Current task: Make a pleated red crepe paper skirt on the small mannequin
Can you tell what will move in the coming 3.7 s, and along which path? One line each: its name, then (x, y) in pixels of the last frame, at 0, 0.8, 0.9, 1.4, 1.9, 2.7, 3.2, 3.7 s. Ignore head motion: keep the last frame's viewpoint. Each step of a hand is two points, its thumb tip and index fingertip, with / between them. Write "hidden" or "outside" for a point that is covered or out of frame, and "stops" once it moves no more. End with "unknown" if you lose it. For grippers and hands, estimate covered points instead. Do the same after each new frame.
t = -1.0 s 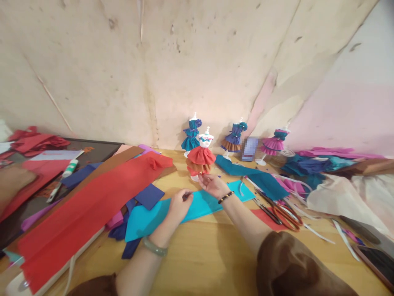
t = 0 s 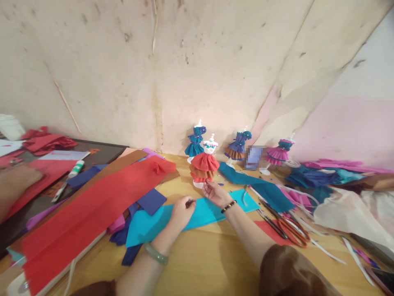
small mannequin with red and brown pleated skirt: (205, 164) (205, 164) (205, 164) (204, 165) (212, 169) (212, 172) (206, 176) (204, 176)
left hand: (194, 203)/(198, 202) (194, 203)/(198, 203) (195, 202)/(198, 202) (197, 200)/(198, 200) (193, 197)/(194, 194) (194, 199)/(192, 194) (190, 196)/(194, 196) (190, 195)/(193, 195)

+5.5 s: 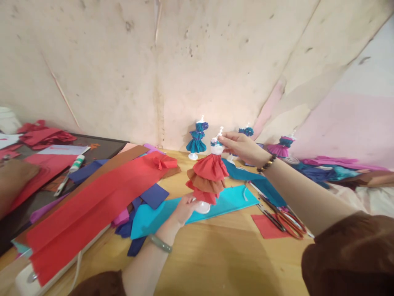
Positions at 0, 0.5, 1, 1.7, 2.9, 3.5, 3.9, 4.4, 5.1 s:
small mannequin with red and brown pleated skirt: (209, 173) (204, 161) (206, 164) stops
dark teal crepe paper strip: (259, 182) (259, 182) (259, 182) (259, 182) (259, 182) (259, 182) (273, 174) (266, 170) (293, 200)
right hand: (217, 137)/(216, 144) (209, 137)/(212, 140) (215, 139)/(215, 148) (216, 140)/(214, 145) (275, 195)/(268, 199) (289, 207)/(283, 206) (271, 182)/(266, 174) (270, 172)/(264, 169) (287, 185)/(283, 182)

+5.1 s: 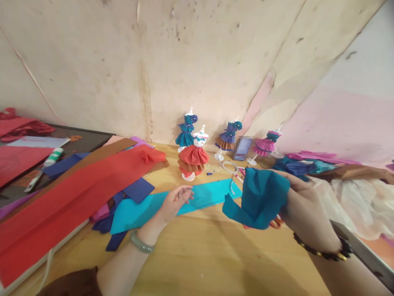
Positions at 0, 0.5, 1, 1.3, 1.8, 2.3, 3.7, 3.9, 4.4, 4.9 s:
dark teal crepe paper strip: (260, 196) (238, 195) (215, 195) (214, 192) (211, 192) (215, 211) (211, 206) (212, 207) (219, 206) (229, 199)
left hand: (192, 192)/(193, 189) (201, 213)/(199, 188) unknown
right hand: (264, 179)/(262, 177) (239, 173)/(249, 180) (216, 169)/(220, 175) (229, 172)/(226, 168) (255, 210)/(247, 206) (245, 231)/(239, 228) (214, 195)/(212, 196) (216, 194)/(213, 194) (228, 188)/(222, 187) (231, 183)/(228, 179)

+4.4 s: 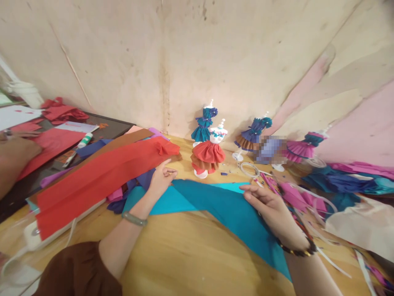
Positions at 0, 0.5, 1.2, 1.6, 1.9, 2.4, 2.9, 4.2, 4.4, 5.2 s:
dark teal crepe paper strip: (231, 210) (243, 207) (218, 228) (203, 219) (203, 218) (204, 218) (206, 214) (215, 217) (213, 212) (213, 209)
left hand: (177, 172)/(170, 160) (221, 241)/(224, 199) (194, 192)/(204, 181) (185, 182)/(192, 174) (182, 185)/(191, 175) (183, 183)/(189, 175) (188, 184)/(191, 173) (187, 178)/(201, 180) (189, 179)/(202, 181) (207, 208)/(208, 188)
right hand: (244, 193)/(236, 189) (249, 188)/(245, 183) (228, 197)/(225, 183) (213, 213)/(211, 192) (212, 209)/(210, 194) (206, 211)/(206, 196) (211, 207)/(210, 194) (221, 207)/(222, 209) unknown

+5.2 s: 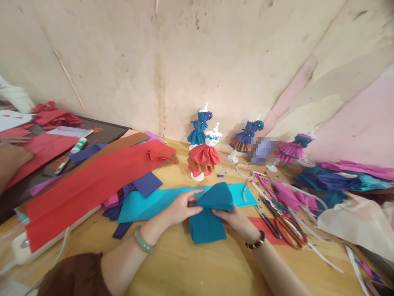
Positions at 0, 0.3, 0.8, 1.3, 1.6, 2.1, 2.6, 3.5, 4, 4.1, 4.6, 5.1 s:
dark teal crepe paper strip: (211, 211) (209, 214) (207, 221) (210, 222) (206, 220) (205, 210) (206, 204) (207, 208) (233, 193) (246, 183) (252, 163) (242, 169)
left hand: (204, 211)/(205, 190) (197, 205)/(204, 193) (199, 203)/(206, 200) (191, 206)/(205, 205) (192, 205)/(205, 203) (200, 201)/(198, 182) (201, 203)/(200, 195) (195, 206)/(205, 204) (195, 191)/(196, 187) (194, 190)/(195, 185) (196, 192)/(196, 190) (197, 194)/(196, 192)
right hand: (211, 209)/(207, 205) (211, 209)/(208, 205) (214, 203)/(211, 201) (217, 203)/(214, 202) (214, 202)/(210, 197) (212, 203)/(210, 194) (213, 202)/(213, 200) (215, 202)/(211, 198) (240, 190)/(237, 186) (252, 183)/(250, 180) (255, 170)/(254, 169) (237, 175)/(240, 174)

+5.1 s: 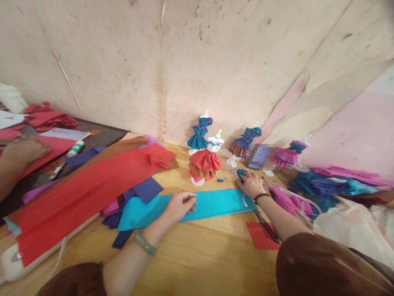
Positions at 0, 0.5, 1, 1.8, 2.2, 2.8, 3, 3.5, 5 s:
small mannequin with red and brown pleated skirt: (206, 162) (206, 162) (206, 162) (204, 163) (213, 164) (212, 170) (204, 166) (203, 165) (203, 163)
left hand: (199, 199)/(198, 198) (198, 199)/(197, 198) (193, 190)/(197, 199) (179, 178)/(189, 191) (178, 178)/(188, 191) (177, 178)/(187, 190) (178, 179)/(187, 190) (178, 178)/(187, 189) (196, 214)/(202, 210)
right hand: (236, 180)/(239, 179) (232, 180)/(236, 175) (239, 175)/(240, 171) (217, 136)/(215, 132) (228, 131)/(223, 135) (228, 137)/(221, 143) (218, 136)/(213, 141) (216, 136)/(214, 135) unknown

